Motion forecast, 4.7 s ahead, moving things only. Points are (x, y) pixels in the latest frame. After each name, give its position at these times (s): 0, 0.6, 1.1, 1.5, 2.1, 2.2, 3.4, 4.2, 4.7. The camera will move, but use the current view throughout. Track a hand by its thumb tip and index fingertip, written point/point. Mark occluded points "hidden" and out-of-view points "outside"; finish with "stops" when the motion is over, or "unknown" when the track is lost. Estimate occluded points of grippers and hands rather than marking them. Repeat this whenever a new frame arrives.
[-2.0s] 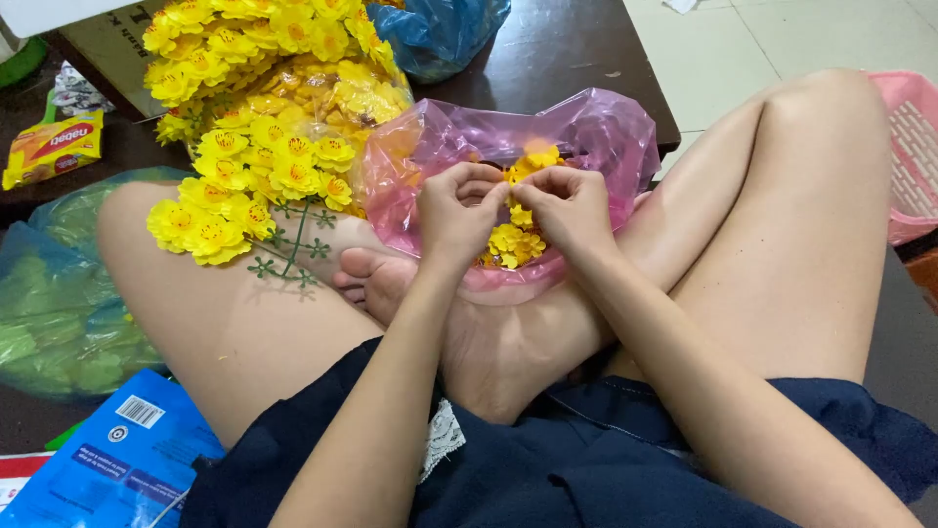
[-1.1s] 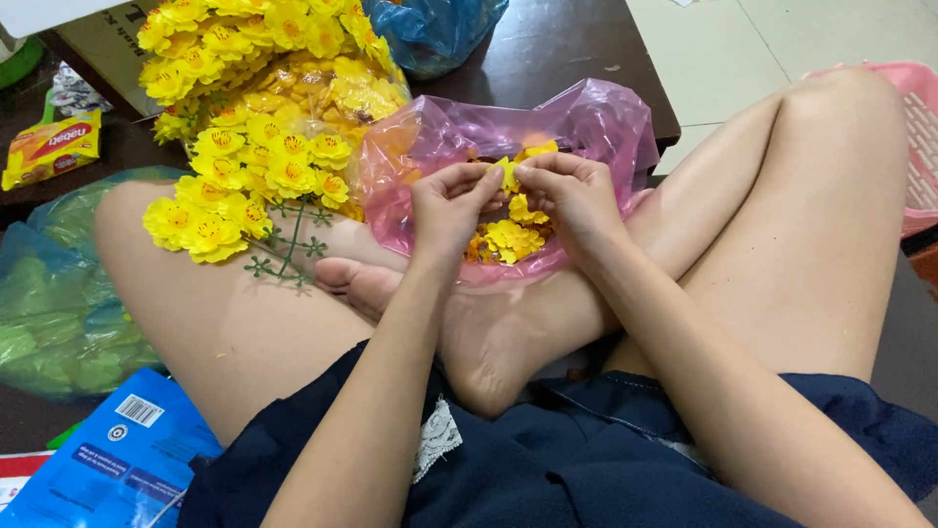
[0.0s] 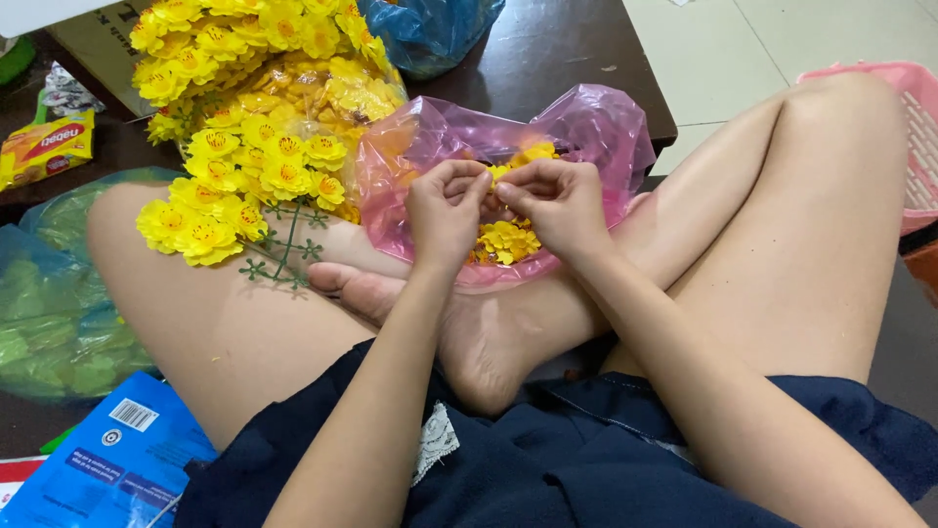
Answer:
yellow artificial flower head: (497, 175) (502, 177) (505, 175) (506, 178) (503, 174) (510, 172) (543, 163) (554, 169) (503, 178)
left hand: (486, 175)/(482, 169) (492, 176)/(493, 169) (496, 178)/(498, 174) (497, 180)/(502, 178) (490, 174)/(497, 171) (486, 171)/(494, 163) (511, 197)/(497, 182) (473, 177)/(469, 175) (488, 178)/(478, 173)
right hand: (503, 188)/(505, 176) (507, 181)/(511, 169) (510, 184)/(515, 172) (513, 186)/(518, 174) (496, 179)/(503, 152) (495, 178)/(500, 164) (525, 198)/(539, 153) (529, 195)/(553, 160) (494, 195)/(508, 171)

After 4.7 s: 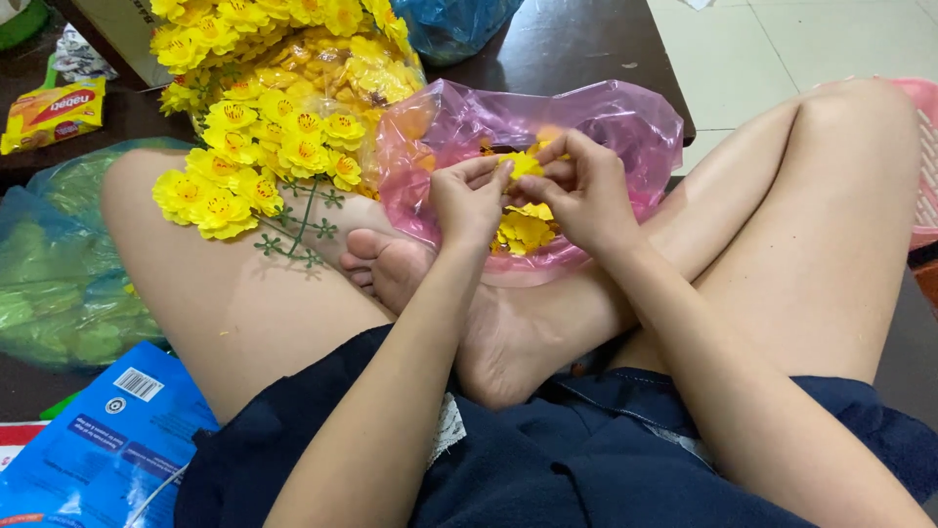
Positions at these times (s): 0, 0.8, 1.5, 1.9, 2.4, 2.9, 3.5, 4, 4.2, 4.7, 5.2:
yellow artificial flower head: (525, 164) (523, 165) (541, 164) (549, 163) (576, 155) (582, 153) (576, 158) (579, 151) (573, 147) (550, 159) (526, 164)
yellow fabric petal layer: hidden hidden hidden hidden hidden (517, 191) (530, 182) (507, 164) (518, 171) (511, 168) (520, 161)
left hand: (509, 164)/(497, 159) (511, 160)/(509, 154) (522, 167)/(530, 153) (519, 187)/(513, 184) (510, 223)/(529, 199) (506, 183)/(497, 172) (508, 185)/(510, 152) (511, 166)/(501, 159) (529, 175)/(514, 165) (499, 156)/(496, 160) (507, 153)/(504, 152)
right hand: (517, 181)/(532, 157) (521, 179)/(526, 165) (527, 171)/(531, 142) (559, 158)/(545, 156) (555, 153)/(565, 143) (567, 141)/(568, 140) (544, 179)/(566, 151) (539, 174)/(570, 141) (534, 174)/(564, 135) (535, 163)/(529, 144) (521, 193)/(533, 153)

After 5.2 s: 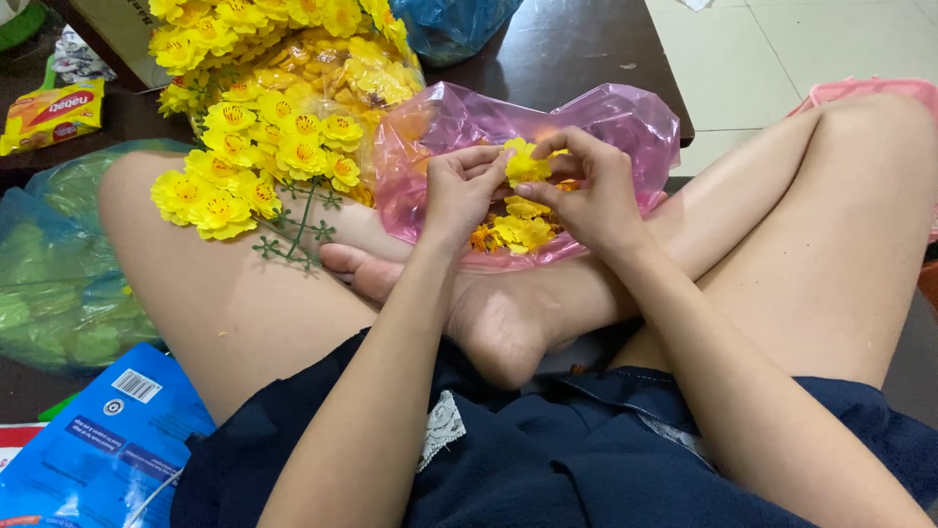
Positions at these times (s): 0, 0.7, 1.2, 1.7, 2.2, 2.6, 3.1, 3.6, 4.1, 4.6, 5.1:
artificial yellow blossom branch: (259, 166) (259, 166) (259, 166) (259, 166) (259, 166) (272, 157) (430, 163) (455, 158) (451, 167) stops
yellow artificial flower head: (528, 163) (526, 160) (531, 164) (532, 170) (542, 169) (470, 177) (444, 201) (462, 229) (460, 234) (463, 229) (463, 224)
left hand: (508, 152)/(506, 151) (510, 153)/(509, 150) (521, 163)/(523, 157) (502, 136)/(511, 149) (344, 158)/(335, 167) (305, 181)/(299, 183) (412, 197)/(415, 186) (440, 203)/(440, 200) (446, 208)/(446, 207) stops
right hand: (522, 192)/(535, 152) (517, 188)/(526, 164) (524, 189)/(533, 169) (511, 190)/(527, 156) (520, 179)/(537, 159) (440, 205)/(455, 165) (430, 231)/(441, 195) (459, 248)/(461, 226) (451, 232)/(457, 229) (448, 230)/(453, 227) (454, 225)/(458, 225)

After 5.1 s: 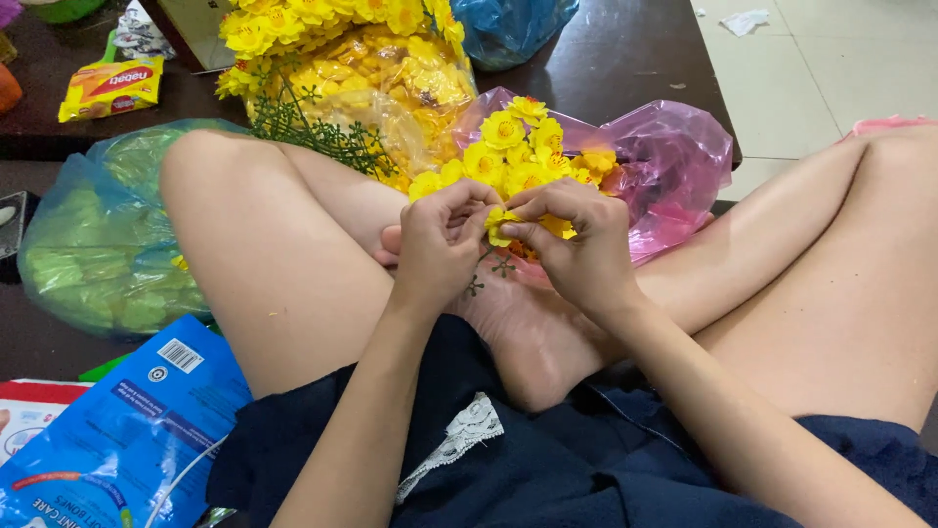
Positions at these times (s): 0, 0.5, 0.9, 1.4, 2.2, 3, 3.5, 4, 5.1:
artificial yellow blossom branch: (501, 170) (506, 171) (503, 171) (485, 192) (336, 170) stops
yellow artificial flower head: (501, 224) (503, 220) (504, 217) (503, 237) (372, 174) stops
left hand: (489, 209)/(498, 211) (493, 210)/(505, 214) (489, 209)/(496, 207) (477, 197)/(448, 193) (263, 145)/(183, 103) (512, 224)/(515, 208) (539, 235)/(539, 219) (574, 238)/(566, 225) (539, 192)/(533, 186)
right hand: (505, 223)/(509, 223) (507, 214)/(515, 220) (504, 212)/(518, 212) (506, 222)/(504, 228) (629, 183)/(610, 174) (597, 205)/(602, 196) (602, 226)/(598, 219) (610, 180)/(608, 180) (597, 170)/(595, 164)

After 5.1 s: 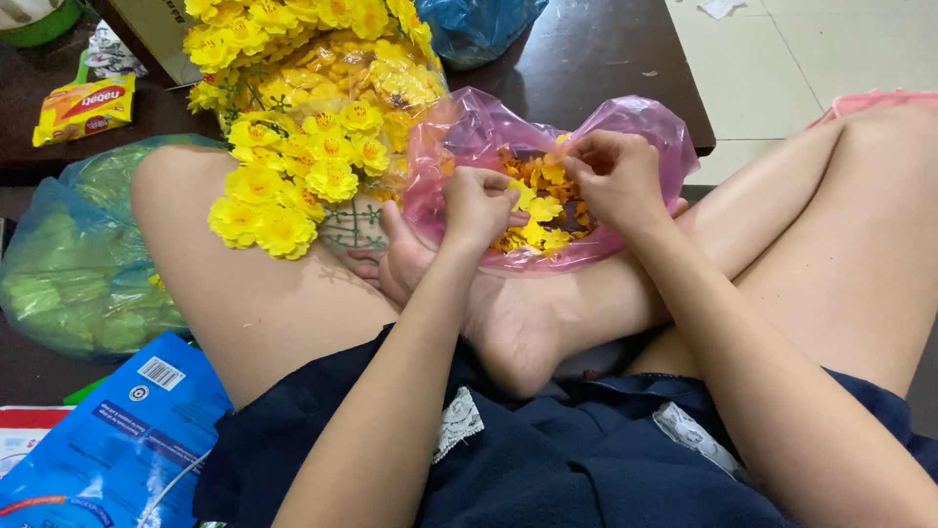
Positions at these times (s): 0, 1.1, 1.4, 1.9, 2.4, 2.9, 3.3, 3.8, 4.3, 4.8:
yellow artificial flower head: (557, 155) (531, 179) (532, 178) (559, 162) (570, 151) (585, 147) (580, 152) (597, 140) stops
left hand: (512, 188)/(508, 182) (517, 175)/(521, 169) (518, 172)/(525, 168) (512, 165)/(522, 161) (527, 206)/(534, 195) (527, 185)/(512, 165) (537, 184)/(521, 164) (538, 178)/(516, 164) (548, 186)/(527, 169) (549, 182)/(525, 166)
right hand: (567, 163)/(565, 156) (535, 190)/(540, 177) (534, 188)/(541, 177) (559, 171)/(574, 163) (563, 149)/(579, 133) (559, 165)/(588, 137) (554, 179)/(579, 145) (566, 156)/(597, 128) (557, 170)/(593, 133) (562, 164)/(594, 137)

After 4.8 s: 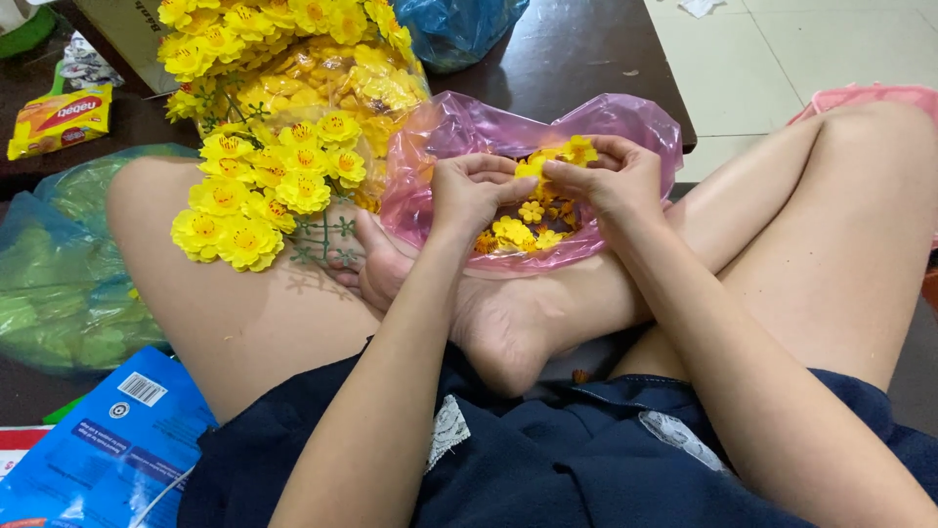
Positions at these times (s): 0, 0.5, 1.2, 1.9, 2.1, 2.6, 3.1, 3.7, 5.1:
yellow artificial flower head: (579, 150) (566, 150) (575, 150) (561, 149) (586, 141) (569, 151) (524, 157) (523, 164) (578, 151)
yellow fabric petal layer: (532, 170) (535, 165) (524, 166) (529, 162) (543, 157) (537, 164) (518, 157) hidden hidden
left hand: (536, 185)/(512, 169) (531, 172)/(514, 162) (511, 170)/(500, 155) (529, 180)/(514, 157) (517, 184)/(501, 166) (536, 172)/(547, 162) (507, 157)/(510, 149) (514, 165)/(520, 146) (505, 209)/(522, 196)
right hand: (548, 167)/(580, 140) (547, 173)/(570, 148) (551, 166)/(577, 147) (534, 177)/(563, 144) (559, 162)/(590, 137) (555, 165)/(576, 150) (523, 172)/(532, 147) (521, 182)/(531, 167) (568, 146)/(577, 142)

